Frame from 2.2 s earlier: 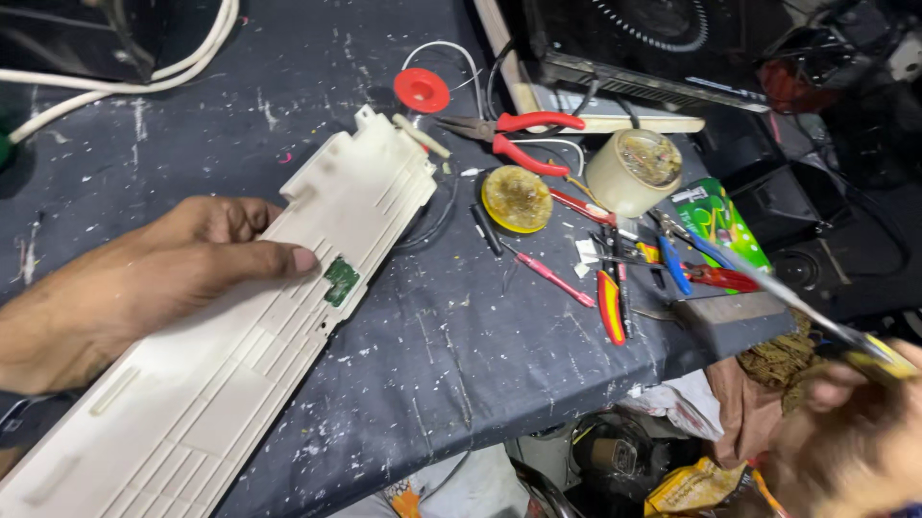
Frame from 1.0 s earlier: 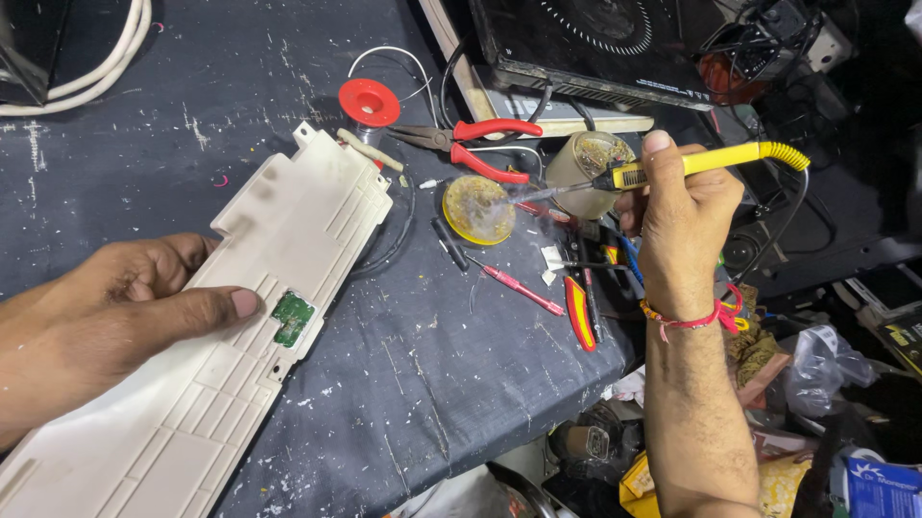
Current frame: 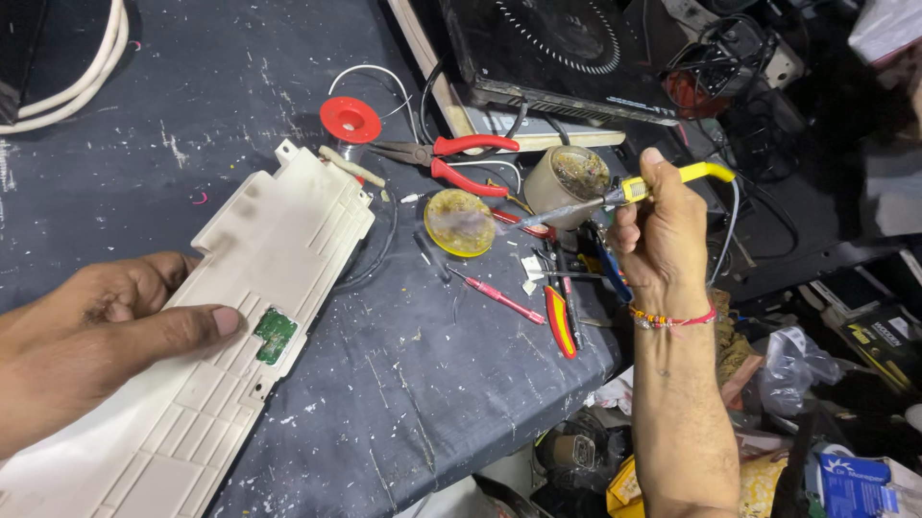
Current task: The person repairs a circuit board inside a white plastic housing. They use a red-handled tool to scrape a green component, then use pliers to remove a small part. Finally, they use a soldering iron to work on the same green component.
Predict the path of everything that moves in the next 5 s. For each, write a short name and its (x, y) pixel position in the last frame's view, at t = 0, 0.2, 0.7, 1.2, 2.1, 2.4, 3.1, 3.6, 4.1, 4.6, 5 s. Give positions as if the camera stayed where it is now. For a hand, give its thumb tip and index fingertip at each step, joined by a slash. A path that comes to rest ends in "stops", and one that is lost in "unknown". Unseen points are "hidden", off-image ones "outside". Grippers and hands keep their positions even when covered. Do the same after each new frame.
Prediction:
white plastic circuit board housing: (183, 406) (190, 397) (190, 429) (202, 417) (209, 417) (212, 416) (215, 415) (211, 414) (214, 418) (208, 420) (200, 420)
yellow soldering iron: (634, 190) (639, 197) (628, 240) (513, 275) (483, 301) (483, 297) (483, 300) (474, 324) (467, 356) (463, 369) (462, 367)
left hand: (239, 318)/(229, 312) (236, 321)/(222, 296) (257, 283)/(228, 254) (265, 276)/(248, 253) (266, 274)/(249, 253) (266, 273)/(248, 250) (274, 275)/(253, 249) (272, 272)/(249, 244) (273, 272)/(254, 252) (270, 274)/(246, 250) (274, 273)/(247, 267)
right hand: (658, 153)/(645, 188) (661, 162)/(650, 193) (659, 207)/(625, 252) (539, 237)/(517, 269) (500, 271)/(497, 288) (500, 264)/(498, 285) (503, 266)/(499, 288) (481, 315)/(495, 297) (473, 365)/(492, 321) (467, 384)/(494, 343) (465, 387)/(493, 341)

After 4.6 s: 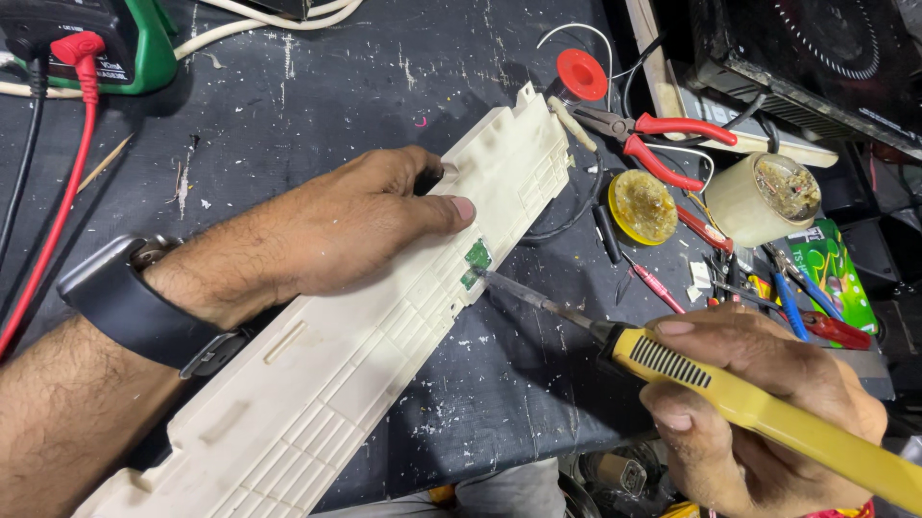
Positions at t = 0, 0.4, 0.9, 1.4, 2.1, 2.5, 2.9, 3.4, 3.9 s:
white plastic circuit board housing: (363, 327) (360, 324) (354, 321) (343, 323) (348, 326) (349, 326) (350, 324) (348, 322) (339, 321)
yellow soldering iron: (666, 361) (663, 358) (809, 331) (710, 289) (648, 259) (654, 258) (650, 259) (650, 260) (657, 297)
left hand: (463, 206)/(422, 177) (469, 206)/(423, 193) (465, 205)/(434, 190) (453, 213)/(426, 177) (457, 218)/(431, 183) (458, 218)/(424, 182) (463, 216)/(425, 173) (463, 209)/(417, 166) (440, 173)/(424, 187)
right hand: (669, 378)/(711, 345) (666, 380)/(709, 342) (856, 347)/(797, 328) (776, 265)/(715, 282) (689, 223)/(667, 252) (700, 223)/(671, 249) (693, 225)/(668, 243) (697, 231)/(661, 249) (703, 281)/(682, 270)

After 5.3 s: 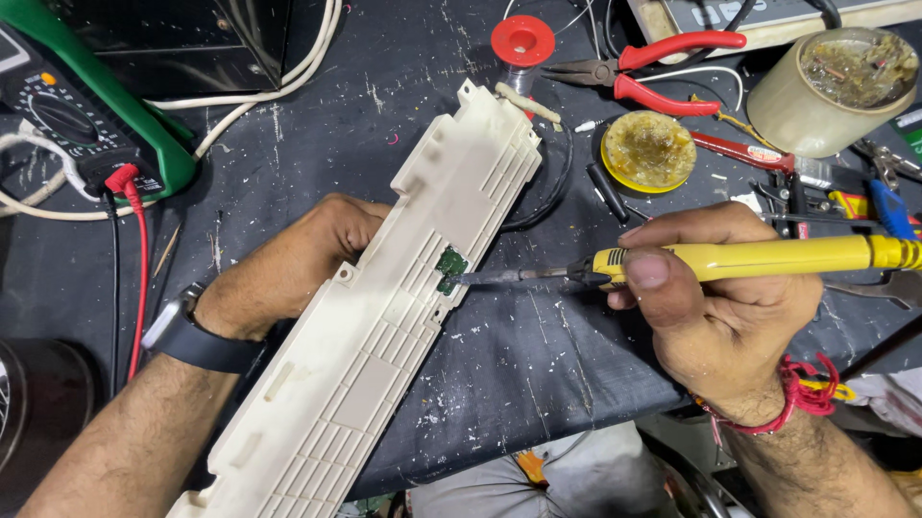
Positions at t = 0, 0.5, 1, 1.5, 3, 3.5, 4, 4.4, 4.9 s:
white plastic circuit board housing: (375, 334) (387, 330) (390, 327) (402, 328) (386, 315) (400, 318) (387, 299) (371, 305) (371, 305)
yellow soldering iron: (622, 263) (635, 254) (637, 256) (647, 251) (646, 236) (655, 228) (837, 250) outside (912, 391)
left hand: (413, 302)/(425, 273) (429, 299)/(434, 280) (438, 303)/(439, 283) (436, 305)/(454, 273) (437, 285)/(426, 274) (452, 288)/(437, 269) (395, 242)/(402, 220) (351, 186)/(351, 159) (340, 178)/(342, 158)
right hand: (646, 250)/(642, 243) (647, 238)/(651, 230) (650, 239)/(646, 235) (665, 233)/(652, 237) (651, 218)/(643, 224) (672, 194)/(655, 214) (916, 231)/(862, 243) outside (857, 383)/(915, 360)

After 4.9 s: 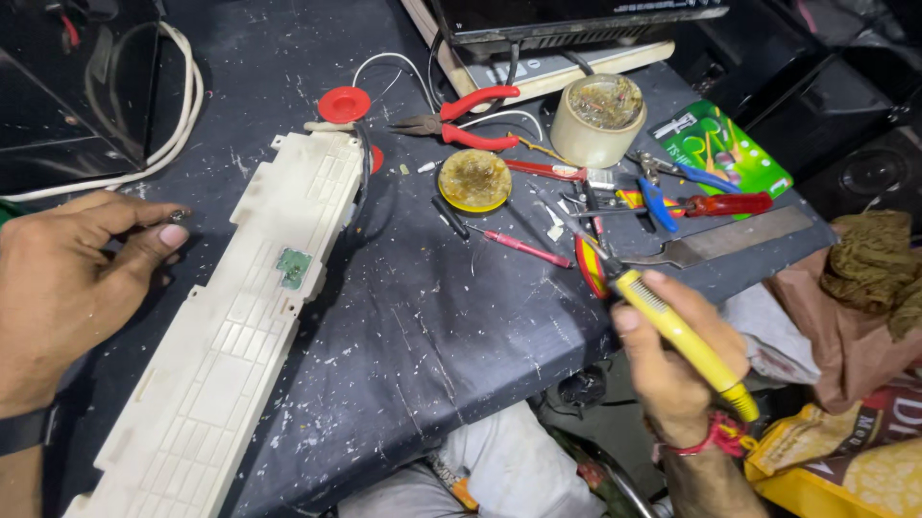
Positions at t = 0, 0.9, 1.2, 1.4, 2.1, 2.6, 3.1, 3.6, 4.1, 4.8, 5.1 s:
yellow soldering iron: (648, 302) (575, 302) (661, 292) (758, 285) (721, 251) (686, 275) (700, 292) stops
small black component: (179, 217) (209, 243) (212, 243) (218, 239) hidden hidden (407, 337) (401, 324) (405, 319) (404, 317) (399, 322)
left hand: (176, 231)/(178, 213) (205, 262)/(226, 235) (202, 258)/(231, 234) (206, 258)/(234, 235) (232, 300)/(233, 288) (306, 352)/(307, 331) (413, 350)/(404, 333) (398, 341)/(391, 327) (388, 343)/(390, 336) (390, 341)/(392, 341) (389, 343)/(379, 322)
right hand: (625, 309)/(651, 280) (568, 313)/(594, 285) (655, 309)/(667, 286) (743, 289)/(732, 283) (754, 235)/(724, 244) (694, 266)/(677, 269) (575, 345)/(584, 332) (421, 330)/(414, 310) (426, 316)/(422, 309) (424, 313)/(422, 307) (418, 316)/(416, 314)

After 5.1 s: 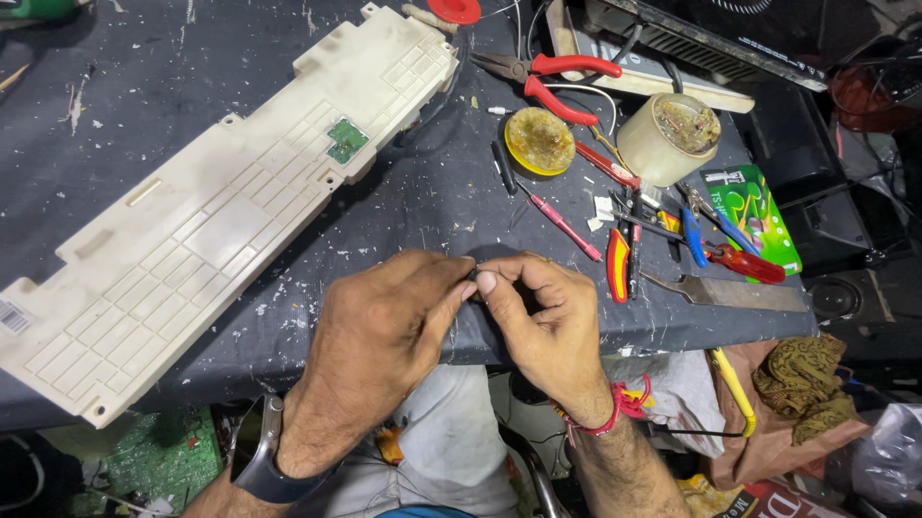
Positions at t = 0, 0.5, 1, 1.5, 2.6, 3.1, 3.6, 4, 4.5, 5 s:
left hand: (469, 289)/(467, 264) (470, 293)/(470, 268) (473, 285)/(471, 296) (461, 272)/(481, 295) (471, 293)/(473, 300) (460, 284)/(477, 317) (466, 288)/(472, 320) (456, 280)/(474, 319) (455, 271)/(469, 317) (459, 284)/(463, 256)
right hand: (487, 276)/(480, 273) (485, 276)/(492, 275) (492, 272)/(499, 274) (548, 247)/(541, 256) (494, 277)/(497, 280) (507, 258)/(526, 277) (491, 283)/(495, 278) (531, 245)/(525, 263) (486, 288)/(484, 265) (479, 281)/(479, 258)

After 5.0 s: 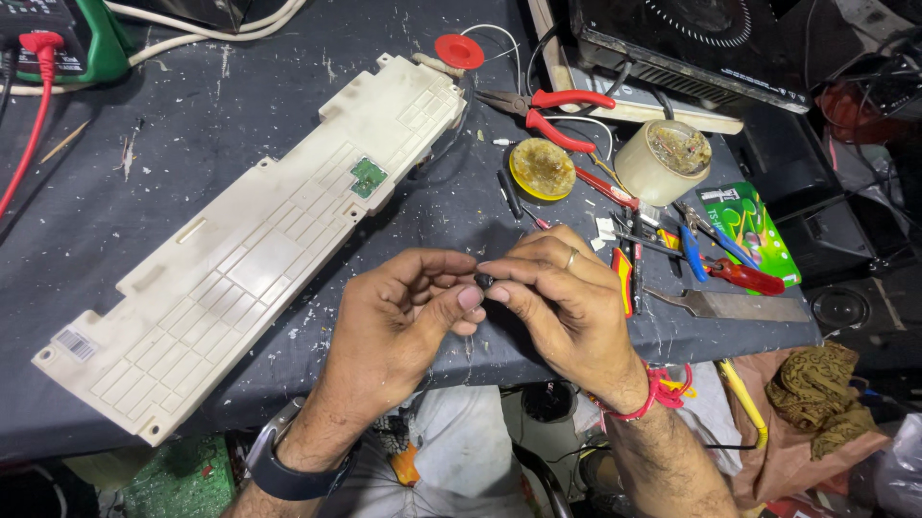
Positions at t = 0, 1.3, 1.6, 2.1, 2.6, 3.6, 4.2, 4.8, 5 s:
small black component: (484, 281) (474, 288) (466, 282) (464, 285) (458, 275) stops
thin metal pin: hidden hidden hidden hidden (532, 217) (497, 262) (476, 266) (462, 273) (462, 282)
left hand: (473, 293)/(474, 268) (457, 284)/(472, 273) (449, 277)/(468, 268) (451, 279)/(464, 279) (449, 276)/(462, 260) (439, 280)/(458, 262) (442, 280)/(455, 259) (447, 292)/(452, 259) (449, 294)/(456, 264)
right hand: (491, 290)/(491, 268) (486, 290)/(485, 278) (483, 295)/(480, 278) (482, 289)/(485, 285) (539, 257)/(529, 241) (505, 275)/(510, 257) (485, 280)/(497, 256) (475, 287)/(484, 270) (469, 297)/(479, 282)

